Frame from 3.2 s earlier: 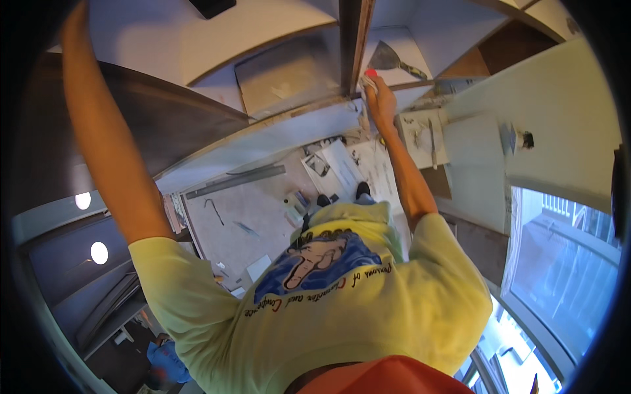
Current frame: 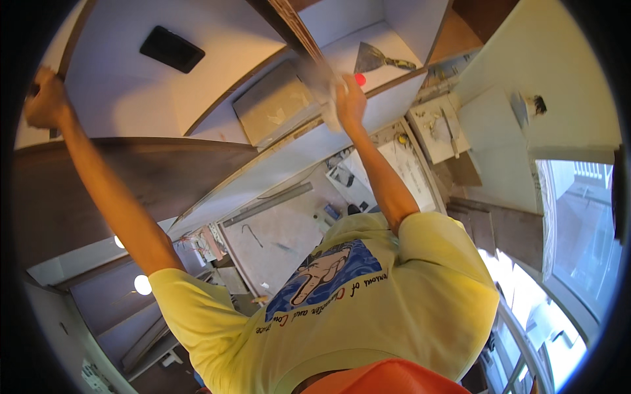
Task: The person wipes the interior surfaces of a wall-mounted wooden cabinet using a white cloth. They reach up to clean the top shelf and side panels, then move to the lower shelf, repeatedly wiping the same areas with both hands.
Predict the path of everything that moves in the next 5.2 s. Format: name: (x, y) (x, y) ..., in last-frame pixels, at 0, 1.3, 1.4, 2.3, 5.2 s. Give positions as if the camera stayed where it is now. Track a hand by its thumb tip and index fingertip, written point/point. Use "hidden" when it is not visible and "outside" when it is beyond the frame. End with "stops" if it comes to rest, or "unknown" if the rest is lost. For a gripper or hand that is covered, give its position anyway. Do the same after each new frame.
white cloth: (333, 103) (331, 74) (335, 68) (323, 12) (323, 75)
right hand: (336, 78)/(337, 70) (324, 38)/(317, 30) (328, 36)/(321, 27) outside (316, 50)/(309, 41)

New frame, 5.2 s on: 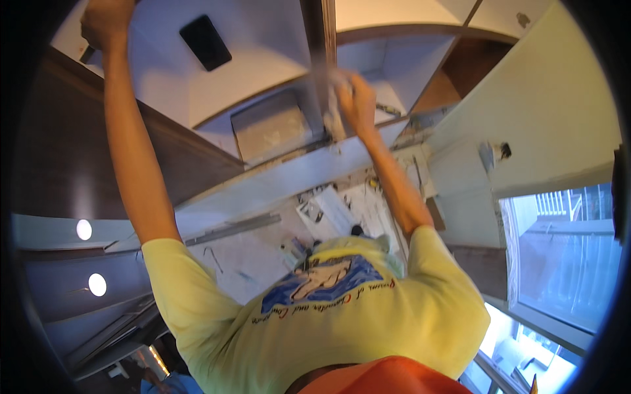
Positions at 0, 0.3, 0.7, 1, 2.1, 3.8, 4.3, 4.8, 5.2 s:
white cloth: (335, 103) (340, 104) (338, 97) (335, 85) (330, 53) (331, 159) (321, 209) (337, 181) (386, 157)
right hand: (336, 81)/(331, 73) (341, 73)/(337, 62) (339, 66)/(336, 56) (339, 66)/(336, 59) (337, 41)/(335, 30) (336, 142)/(339, 136) (325, 189)/(327, 185) (364, 167)/(352, 154) (395, 129)/(386, 119)

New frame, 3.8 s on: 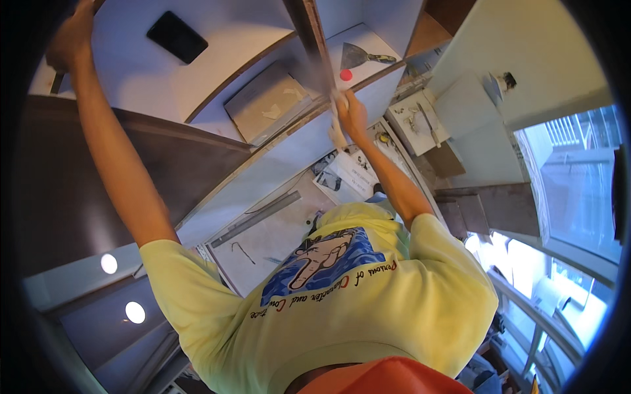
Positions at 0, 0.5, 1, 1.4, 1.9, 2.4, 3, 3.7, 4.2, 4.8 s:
white cloth: (337, 118) (339, 173) (349, 136) (393, 103) (383, 71) hidden hidden hidden hidden hidden
right hand: (338, 99)/(339, 93) (338, 151)/(339, 147) (374, 116)/(358, 107) (395, 72)/(383, 65) (373, 43)/(372, 29) outside outside outside outside outside

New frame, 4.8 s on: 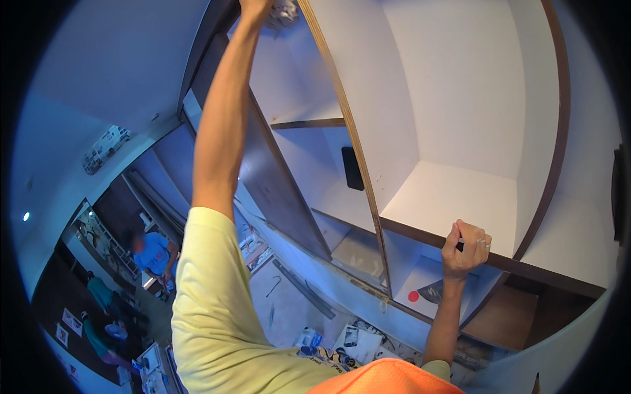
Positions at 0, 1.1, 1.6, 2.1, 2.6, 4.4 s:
white cloth: (282, 13) (319, 65) (329, 91) (342, 122) (355, 169) (367, 168)
left hand: outside (318, 48)/(312, 44) (327, 74)/(323, 72) (345, 110)/(340, 103) (366, 162)/(364, 157) (312, 84)/(309, 77)
right hand: (456, 220)/(460, 221) (458, 220)/(461, 222) (459, 221)/(462, 221) (460, 222)/(463, 221) (460, 221)/(464, 221) (372, 154)/(360, 141)

